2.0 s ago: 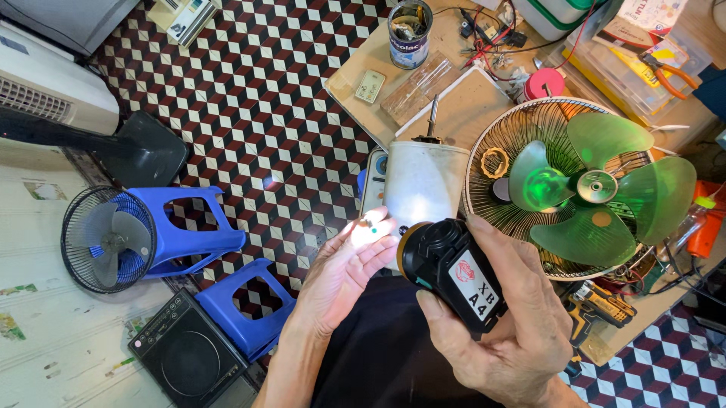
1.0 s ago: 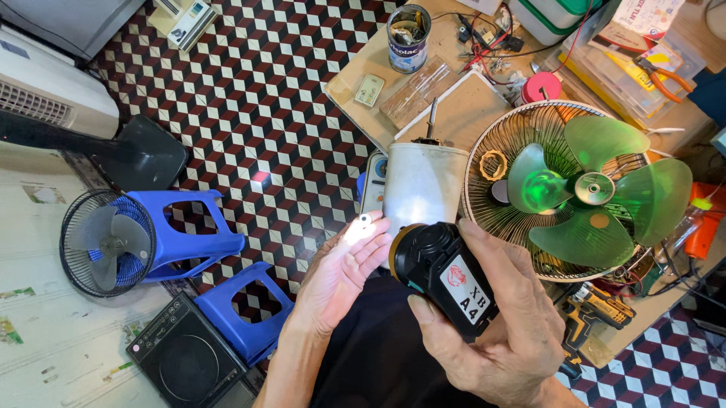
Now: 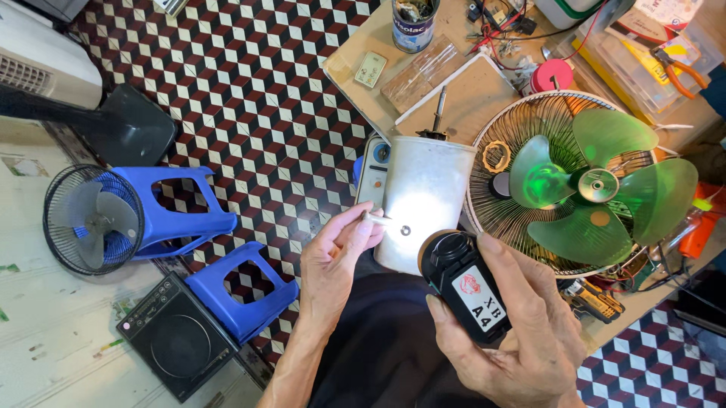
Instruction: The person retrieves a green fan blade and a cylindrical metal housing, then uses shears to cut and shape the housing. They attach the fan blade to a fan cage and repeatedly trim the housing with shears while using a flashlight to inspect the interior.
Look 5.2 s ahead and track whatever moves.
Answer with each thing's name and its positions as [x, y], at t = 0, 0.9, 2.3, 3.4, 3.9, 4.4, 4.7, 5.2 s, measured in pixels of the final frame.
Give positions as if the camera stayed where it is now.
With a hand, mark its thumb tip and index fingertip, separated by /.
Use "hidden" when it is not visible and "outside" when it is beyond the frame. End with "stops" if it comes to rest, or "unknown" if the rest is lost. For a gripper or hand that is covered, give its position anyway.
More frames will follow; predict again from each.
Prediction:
black flashlight with white label: [465, 286] [483, 276] [469, 262] [474, 257] [471, 256] stops
small cream plastic knob: [377, 219] [388, 226] [405, 234] stops
left hand: [366, 226]/[368, 205] [389, 242]/[388, 211] [409, 244]/[401, 220] [404, 241]/[404, 220] [410, 241]/[394, 208] [403, 242]/[405, 222] [409, 247]/[400, 214] [413, 241]/[401, 222]
right hand: [437, 294]/[498, 239] [455, 280]/[521, 229] [442, 272]/[499, 206] [449, 269]/[509, 205] [445, 269]/[506, 204] [442, 269]/[501, 203] [440, 272]/[497, 206] [443, 265]/[501, 197]

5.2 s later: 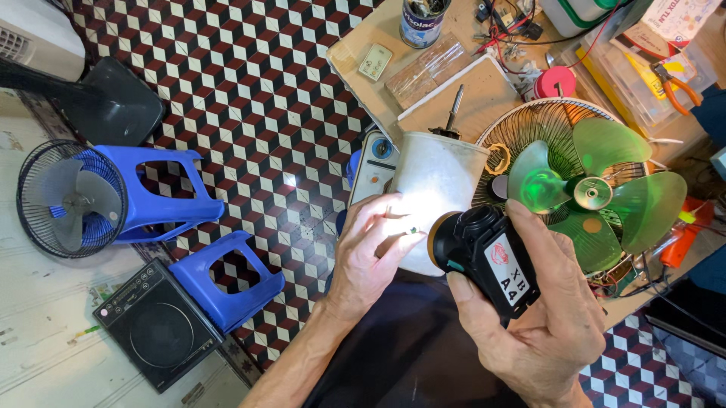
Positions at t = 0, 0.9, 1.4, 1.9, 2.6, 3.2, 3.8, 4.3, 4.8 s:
black flashlight with white label: [484, 260] [486, 280] [488, 288] [492, 285] [490, 284] [493, 277] [528, 312] [617, 302] outside
left hand: [418, 240]/[407, 221] [415, 234]/[402, 207] [420, 235]/[405, 217] [419, 243]/[403, 217] [405, 227]/[401, 211] [396, 242]/[403, 220] [408, 238]/[406, 223] [393, 228]/[392, 216] [454, 255]/[447, 230]
right hand: [457, 268]/[524, 203] [455, 285]/[527, 223] [456, 292]/[528, 230] [455, 287]/[527, 224] [461, 291]/[530, 229] [464, 279]/[527, 225] [471, 297]/[540, 254] [552, 294]/[618, 258] outside

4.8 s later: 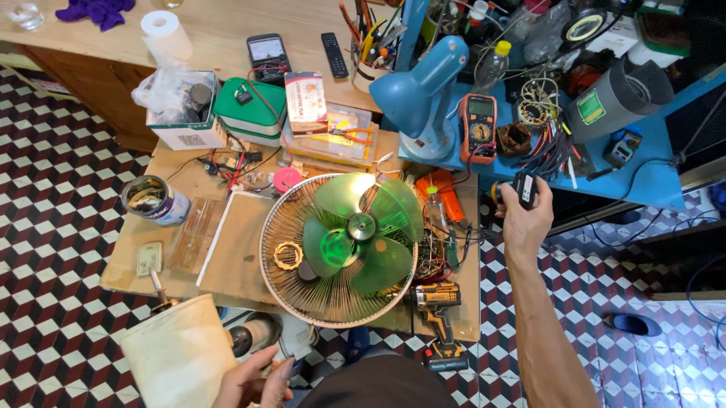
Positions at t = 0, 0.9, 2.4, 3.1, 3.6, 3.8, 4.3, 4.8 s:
black flashlight with white label: [522, 189] [516, 153] stops
small cream plastic knob: hidden [310, 301] [235, 368] outside hidden hidden hidden hidden
wire fan cage with green blade: [343, 247] [343, 247] [343, 247] [352, 246] [375, 266] [408, 275] [496, 298] [509, 312]
left hand: [287, 372]/[270, 355] [324, 308]/[304, 283] [250, 368]/[230, 356] outside [215, 406]/[193, 395] [307, 366]/[301, 346] [339, 302]/[346, 301] [342, 270]/[344, 279]
right hand: [504, 187]/[530, 176] [502, 162]/[527, 145] [423, 277]/[421, 280] [403, 287]/[401, 281] [428, 317]/[427, 310] [454, 342]/[453, 335] [500, 380]/[472, 376] [504, 387]/[493, 378]

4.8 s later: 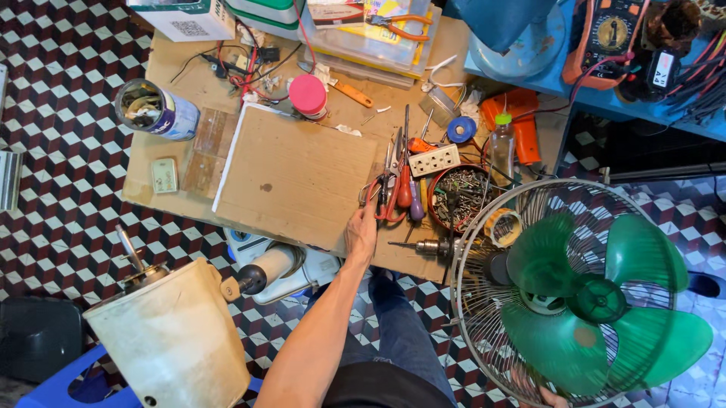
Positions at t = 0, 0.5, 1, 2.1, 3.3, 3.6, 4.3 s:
wire fan cage with green blade: [569, 295] [559, 274] [486, 230] [248, 159] [278, 150] stops
red-handled shears: [388, 188] [339, 202] [272, 199] [298, 220] [327, 208] [361, 203] [399, 191]
steel forceps: hidden [384, 183] [384, 183] [384, 183] [384, 183] [384, 183] [376, 203]
left hand: [370, 209]/[371, 217] [326, 234]/[339, 239] [277, 242]/[299, 242] [287, 275]/[310, 279] [313, 256]/[328, 264] [344, 249]/[355, 253] [374, 231]/[367, 226]
right hand: [535, 359]/[524, 343] [541, 353]/[540, 336] [511, 320]/[518, 311] [334, 191]/[337, 164] [412, 190]/[414, 183] [482, 196]/[489, 196] [514, 209]/[511, 211]

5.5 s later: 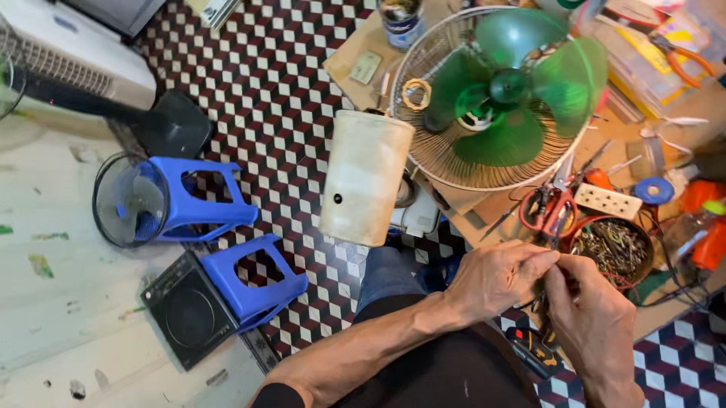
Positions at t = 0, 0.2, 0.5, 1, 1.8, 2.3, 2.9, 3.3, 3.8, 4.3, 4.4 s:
steel forceps: [544, 256] [490, 239] [423, 240] [345, 259] [323, 262] [358, 251] [347, 242] [337, 239] [361, 241] [319, 265] [296, 261]
left hand: [552, 266]/[554, 250] [493, 244]/[504, 239] [408, 230]/[437, 237] [335, 243]/[369, 252] [300, 245]/[335, 261] [285, 246]/[306, 214] [316, 248]/[315, 203] [320, 251]/[314, 201] [335, 253]/[316, 182] [302, 247]/[329, 246] [286, 237]/[324, 251]
right hand: [548, 269]/[556, 262] [497, 267]/[506, 255] [439, 291]/[464, 248] [340, 318]/[367, 259] [330, 314]/[352, 261] [342, 302]/[384, 289] [323, 302]/[378, 276] [318, 294]/[370, 297] [342, 290]/[379, 275] [299, 321]/[325, 315] [282, 313]/[298, 310]

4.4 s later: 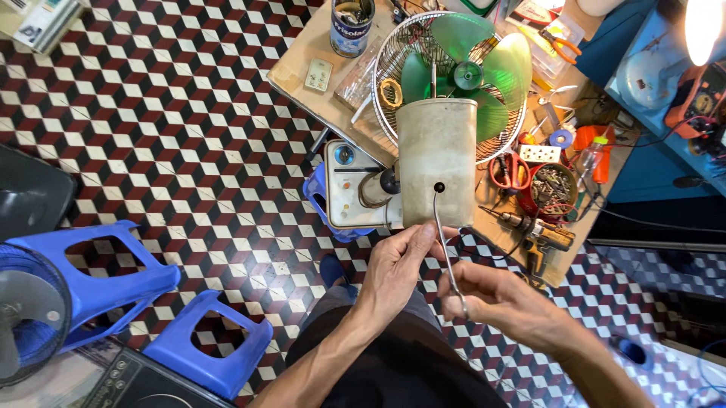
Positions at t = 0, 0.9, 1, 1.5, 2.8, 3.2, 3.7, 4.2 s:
steel forceps: [445, 249] [457, 245] [459, 241] [416, 216] [416, 198] stops
left hand: [433, 227]/[452, 234] [470, 254]/[470, 250] [477, 252]/[476, 251] [422, 218]/[410, 216] [425, 193]/[395, 210] [423, 201]/[419, 213] [423, 194]/[405, 213] [423, 194]/[404, 212]
right hand: [454, 305]/[441, 303] [439, 307]/[468, 281] [441, 305]/[471, 279] [365, 250]/[410, 251] [362, 204]/[375, 237] [374, 208]/[391, 248] [366, 210]/[396, 252] [369, 213]/[387, 247]

